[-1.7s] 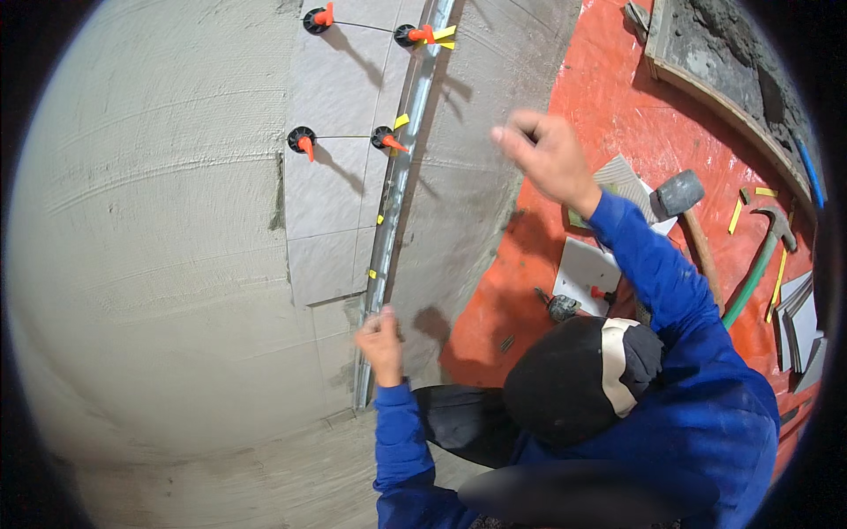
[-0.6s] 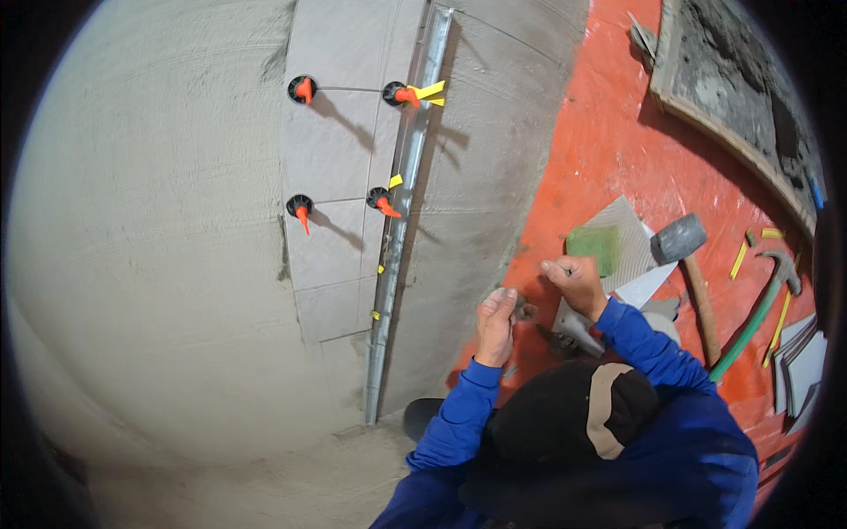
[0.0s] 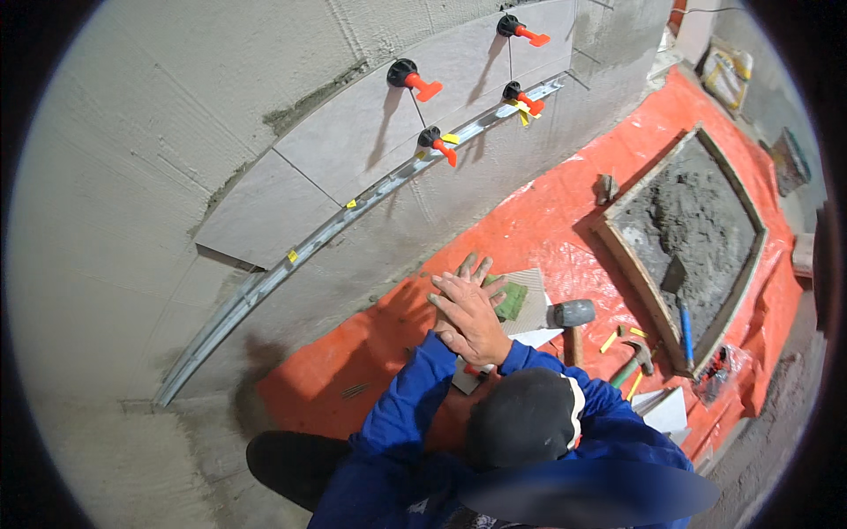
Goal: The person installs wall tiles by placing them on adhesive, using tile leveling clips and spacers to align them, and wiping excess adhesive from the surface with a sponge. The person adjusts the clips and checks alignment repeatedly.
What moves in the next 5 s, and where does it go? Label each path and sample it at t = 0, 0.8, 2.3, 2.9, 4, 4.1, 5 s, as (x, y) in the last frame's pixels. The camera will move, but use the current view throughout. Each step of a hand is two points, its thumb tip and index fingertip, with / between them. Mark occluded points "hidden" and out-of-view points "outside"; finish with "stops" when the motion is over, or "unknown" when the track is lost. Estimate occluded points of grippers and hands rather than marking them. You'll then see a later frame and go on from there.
left hand: (466, 275)/(478, 258) (278, 251)/(293, 256) (376, 207)/(328, 178) (301, 237)/(286, 220) (252, 255)/(245, 274) (252, 253)/(247, 277) (255, 257)/(251, 281)
right hand: (442, 335)/(434, 296) (370, 233)/(372, 226) (433, 181)/(433, 179) (396, 196)/(405, 197) (579, 47)/(578, 41) (580, 45)/(576, 38) (583, 41)/(589, 37)

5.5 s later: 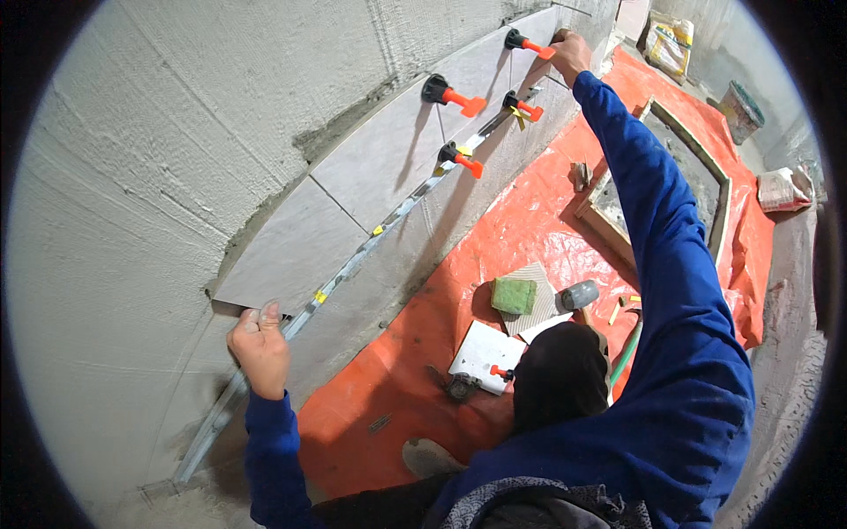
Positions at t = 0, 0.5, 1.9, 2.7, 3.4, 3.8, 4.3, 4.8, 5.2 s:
green sponge: (513, 295) (513, 295) (513, 295) (508, 298) (508, 323) (531, 303) (534, 279) (531, 301) (527, 281)
left hand: (270, 302)/(266, 328) (241, 353)/(247, 388) (462, 294)/(454, 297) (438, 313)/(436, 316) (486, 324)/(504, 316) (497, 312)/(509, 306) (498, 300)/(498, 305) (511, 326)/(518, 327) (478, 289)/(473, 287)
right hand: (549, 45)/(549, 41) (572, 181)/(563, 166) (528, 409)/(531, 391) (500, 326)/(500, 288) (502, 344)/(505, 314) (531, 323)/(540, 294) (532, 291)/(540, 264) (527, 308)/(543, 282) (521, 303)/(534, 270)

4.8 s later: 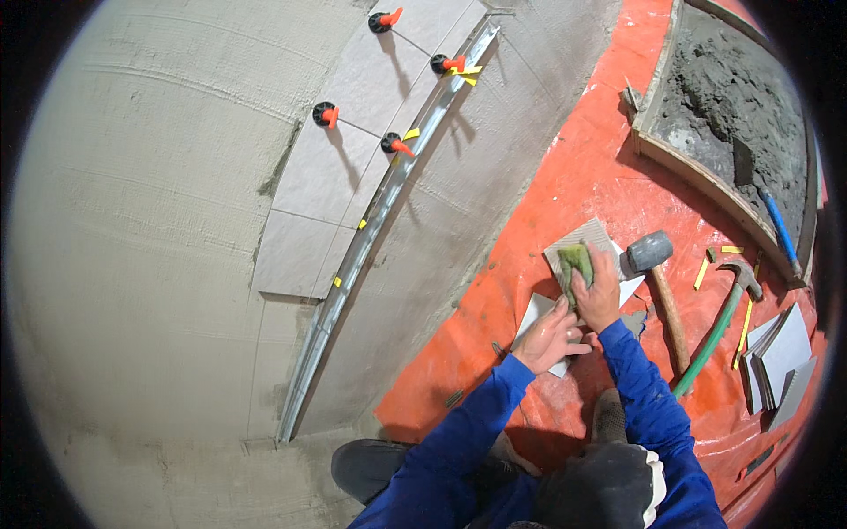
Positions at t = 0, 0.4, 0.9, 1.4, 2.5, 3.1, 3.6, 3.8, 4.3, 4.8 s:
green sponge: (574, 266) (580, 243) (572, 258) (562, 273) stops
left hand: (557, 298)/(578, 298) (512, 259)/(517, 257) (479, 192)/(537, 189) (428, 172)/(476, 158) (338, 245)/(309, 227) unknown
right hand: (573, 275)/(587, 241) (580, 269)/(586, 229) (474, 346)/(454, 286) (426, 203)/(411, 167) (412, 207)/(414, 215) (370, 233)/(372, 227) (381, 224)/(388, 201) (373, 222)/(391, 192) (401, 199)/(407, 183) (401, 166)/(404, 168)

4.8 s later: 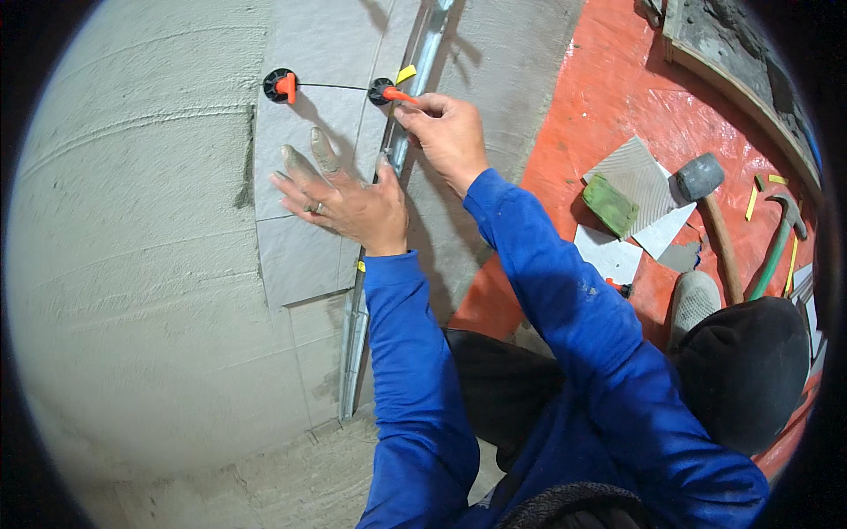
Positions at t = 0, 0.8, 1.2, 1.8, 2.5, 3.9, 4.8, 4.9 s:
left hand: (383, 161)/(310, 133) (386, 157)/(314, 135) (383, 157)/(312, 136) (268, 146)/(238, 124) (252, 150)/(229, 117) (246, 76)/(240, 46) stops
right hand: (399, 114)/(403, 114) (400, 113)/(405, 113) (402, 113)/(406, 116) (428, 110)/(426, 110) (452, 114)/(451, 116) (449, 126)/(449, 125) (438, 137)/(436, 134) (436, 137)/(434, 134)

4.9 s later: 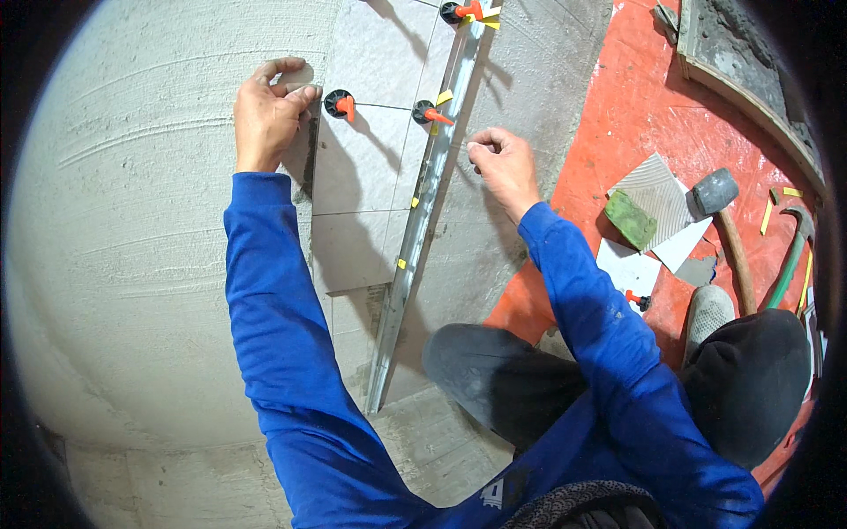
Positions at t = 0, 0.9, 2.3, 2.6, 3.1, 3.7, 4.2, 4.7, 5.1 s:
left hand: (311, 88)/(304, 66) (319, 127)/(308, 99) (322, 122)/(311, 95) (324, 120)/(313, 90) (326, 123)/(318, 91) (322, 118)/(315, 90) (319, 116)/(314, 90) (321, 116)/(315, 90) (353, 143)/(349, 135)
right hand: (471, 149)/(469, 146) (439, 142)/(437, 130) (423, 161)/(425, 137) (418, 161)/(423, 136) (427, 170)/(426, 135) (429, 172)/(425, 133) (444, 141)/(447, 126) (434, 94)/(430, 120) (437, 93)/(441, 128)

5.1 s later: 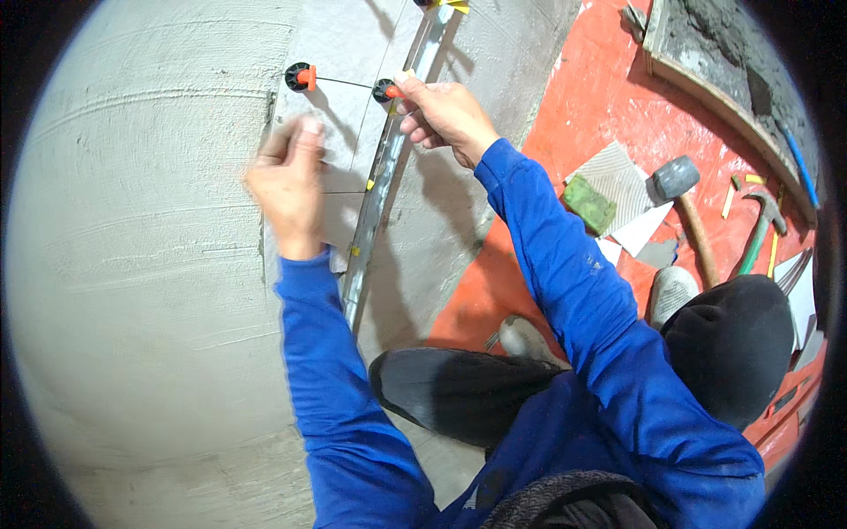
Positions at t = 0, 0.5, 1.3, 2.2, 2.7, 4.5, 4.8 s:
left hand: (310, 122)/(306, 116) (380, 102)/(411, 110) (374, 87)/(408, 100) (376, 90)/(405, 81) (378, 90)/(407, 83) (371, 132)/(380, 131) (271, 131)/(257, 120)
right hand: (400, 76)/(401, 112) (403, 75)/(410, 113) (403, 78)/(405, 108) (408, 83)/(413, 107) (400, 96)/(413, 91) (426, 117)/(414, 121) (408, 128)/(401, 118)

